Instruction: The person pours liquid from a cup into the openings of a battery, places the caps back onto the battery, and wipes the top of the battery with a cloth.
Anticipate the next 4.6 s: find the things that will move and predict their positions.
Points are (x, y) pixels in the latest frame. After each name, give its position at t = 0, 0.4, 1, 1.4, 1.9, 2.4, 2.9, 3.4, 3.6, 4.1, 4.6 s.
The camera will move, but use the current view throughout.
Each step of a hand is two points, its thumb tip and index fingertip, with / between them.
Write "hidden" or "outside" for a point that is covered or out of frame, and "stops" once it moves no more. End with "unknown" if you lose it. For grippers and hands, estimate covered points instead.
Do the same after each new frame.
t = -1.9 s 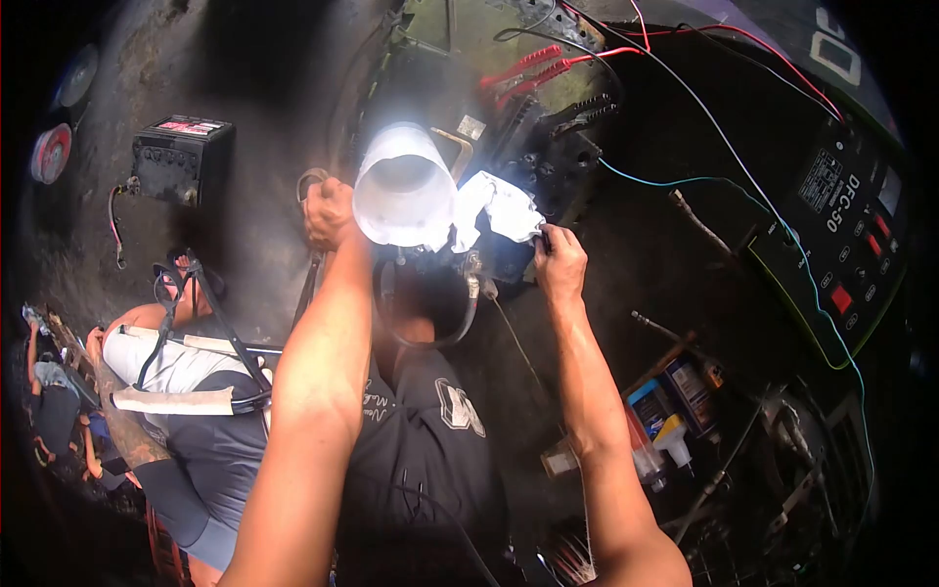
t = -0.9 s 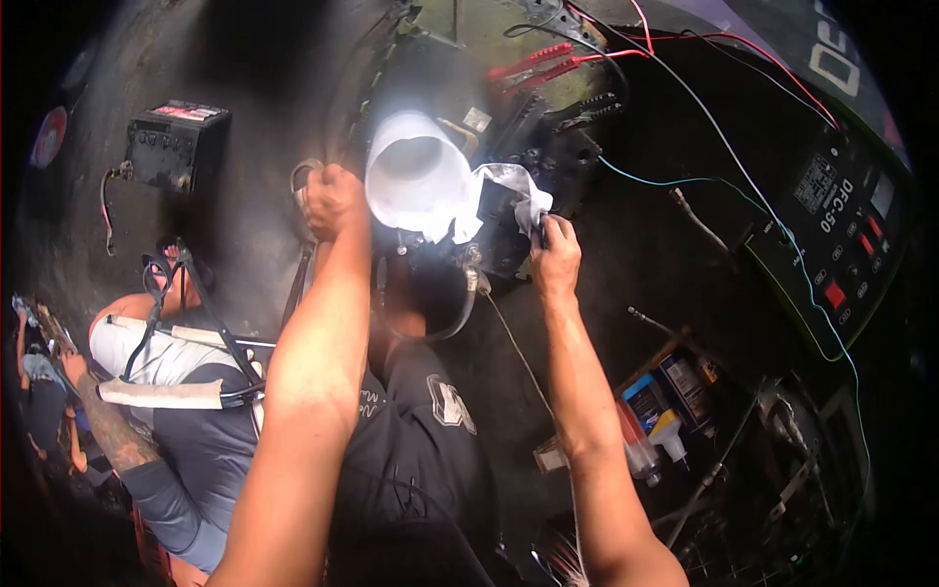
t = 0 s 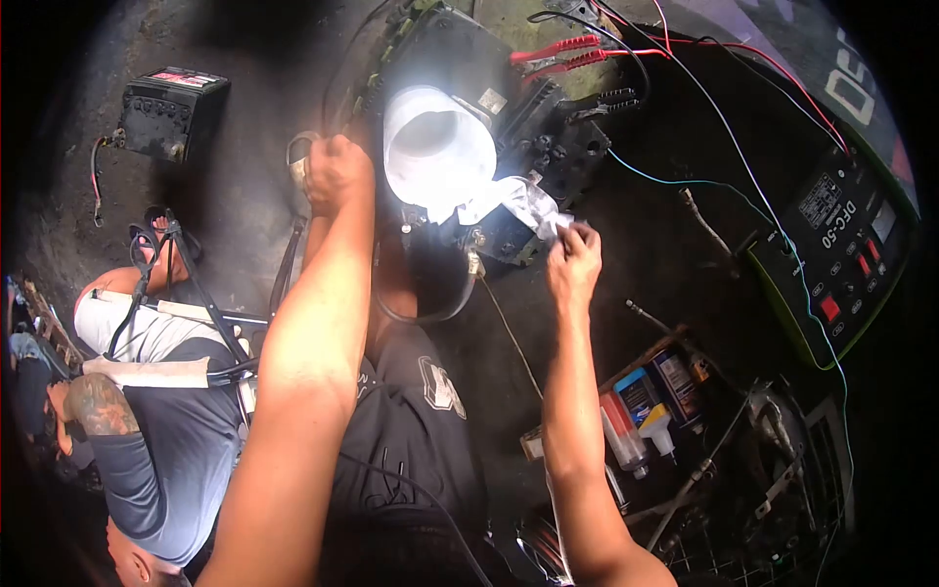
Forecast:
white cloth: (516, 200) (514, 198) (509, 197) (506, 197) (518, 189) (515, 190) (503, 190) (517, 190) (521, 188) (548, 186) (587, 189)
right hand: (560, 238)/(561, 227) (543, 210)/(556, 205) (542, 207)/(553, 204) (540, 213)/(550, 201) (559, 205)/(572, 195) (563, 186)/(569, 174) (550, 169)/(569, 168) (585, 166)/(591, 159) (591, 166)/(597, 164) (573, 199)/(593, 197) (605, 193)/(613, 188)

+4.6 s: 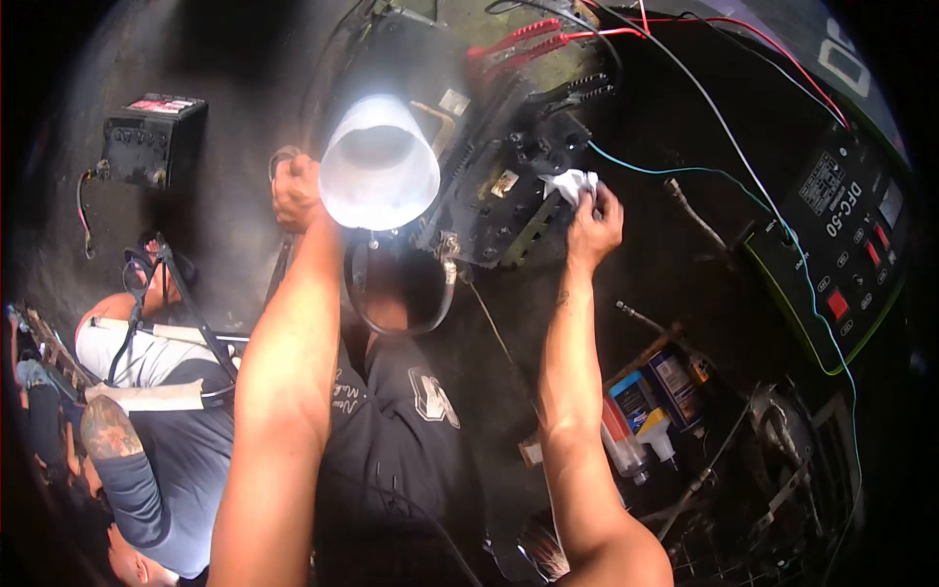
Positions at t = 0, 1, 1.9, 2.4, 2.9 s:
white cloth: (571, 185) (471, 200) (491, 192) stops
small black battery cap: hidden hidden (569, 160) (546, 188) (544, 187)
right hand: (587, 188)/(596, 182) (466, 202)/(476, 187) (570, 161)/(580, 155) (544, 194)/(554, 189) (541, 191)/(550, 187)

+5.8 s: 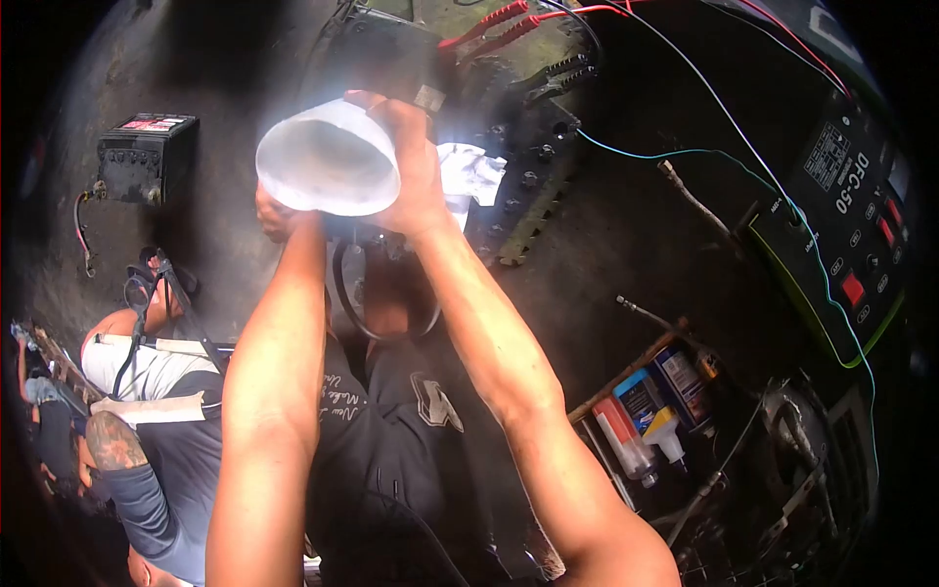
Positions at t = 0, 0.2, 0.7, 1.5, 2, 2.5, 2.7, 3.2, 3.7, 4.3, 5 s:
translucent white plastic cup: (330, 156) (385, 158) (595, 251) (578, 196) (578, 194) (576, 195) (577, 196) stops
right hand: (320, 188)/(376, 103) (343, 206)/(418, 93) (554, 245)/(625, 211) (556, 204)/(603, 187) (556, 203)/(601, 182) (556, 206)/(598, 184) (556, 206)/(599, 184) (557, 210)/(600, 187) stops

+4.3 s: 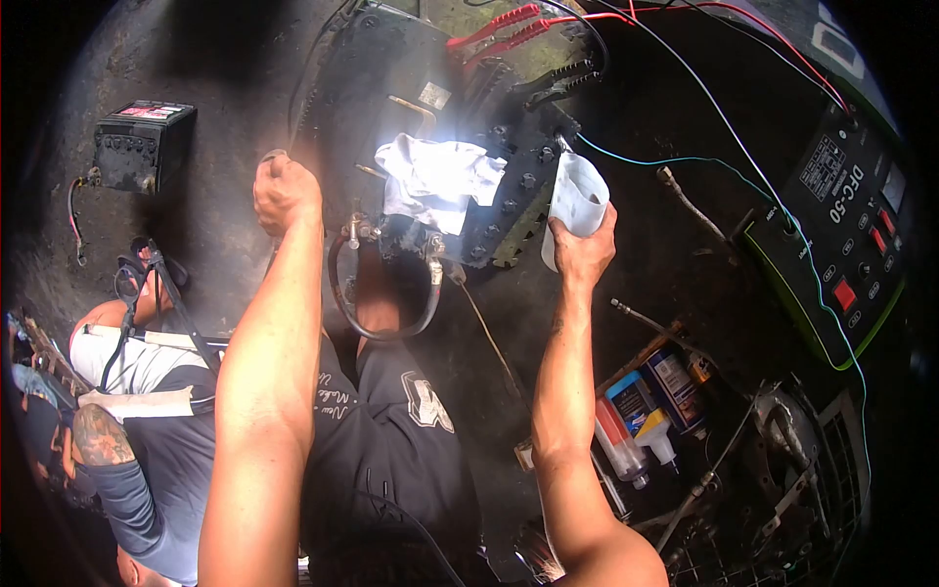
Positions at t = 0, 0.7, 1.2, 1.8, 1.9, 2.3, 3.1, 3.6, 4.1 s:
translucent white plastic cup: (578, 203) (579, 202) (581, 200) (583, 196) (583, 196) (581, 189) (398, 168) (367, 161) (363, 120)
right hand: (558, 216)/(600, 195) (560, 216)/(603, 192) (562, 216)/(605, 190) (567, 214)/(606, 185) (568, 212)/(606, 183) (571, 208)/(606, 175) (387, 198)/(421, 140) (360, 182)/(396, 122) (351, 141)/(395, 82)

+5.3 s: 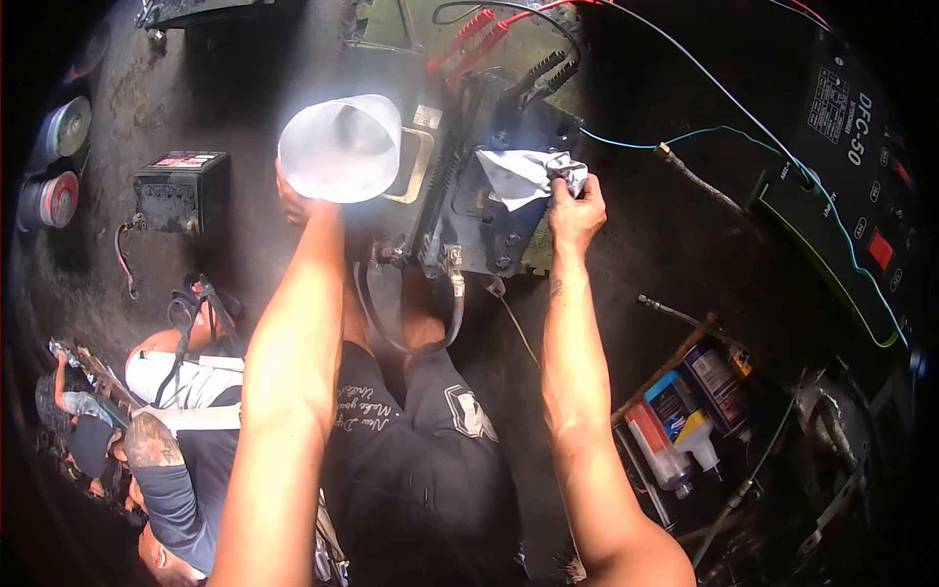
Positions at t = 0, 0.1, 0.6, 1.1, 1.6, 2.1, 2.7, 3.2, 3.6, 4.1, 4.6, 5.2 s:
white cloth: (528, 175) (551, 184) (520, 201) (471, 196) stops
left hand: (316, 139)/(299, 151) (317, 137)/(299, 149) (319, 144)/(302, 157) (318, 143)/(303, 156) (319, 139)/(305, 153) (310, 145)/(304, 156) (303, 152)/(305, 158) (137, 556)/(156, 556) (193, 464)/(219, 475) (188, 445)/(212, 475) (220, 459)/(244, 501) (242, 458)/(271, 486)
right hand: (561, 177)/(575, 173) (580, 181)/(591, 173) (531, 210)/(542, 190) (483, 200)/(501, 178) (554, 178)/(565, 174) (548, 151)/(562, 152) (549, 156)/(560, 147) (561, 179)/(568, 178) (548, 217)/(557, 211) (550, 251)/(557, 243) (547, 259)/(551, 253) (535, 271)/(542, 261)

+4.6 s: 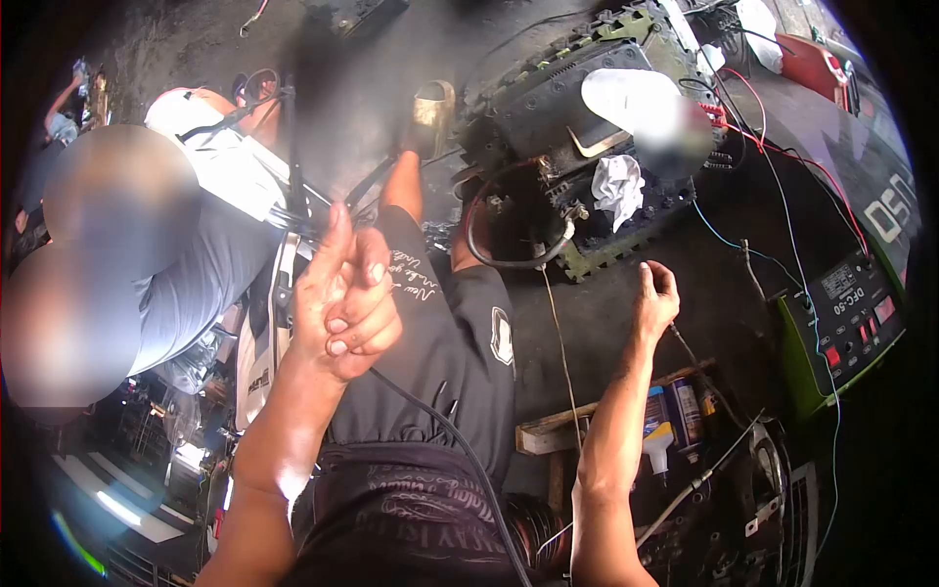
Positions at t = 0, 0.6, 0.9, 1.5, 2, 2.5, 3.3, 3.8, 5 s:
white cloth: (618, 188) (618, 188) (618, 188) (618, 188) (618, 188) (618, 188) (618, 188) (618, 188) (658, 231)
left hand: (329, 211)/(364, 271) (343, 231)/(379, 281) (384, 259)/(423, 303) (389, 218)/(429, 285) (403, 214)/(467, 278) (398, 224)/(424, 266) (394, 221)/(404, 288) (420, 237)/(429, 282) (406, 236)/(418, 259)
right hand: (645, 262)/(648, 261) (634, 264)/(638, 262) (632, 265)/(636, 264) (637, 260)/(638, 258) (643, 258)/(644, 257) (637, 257)/(639, 255) (632, 250)/(634, 248) (630, 251)/(632, 251) (659, 235)/(667, 228)

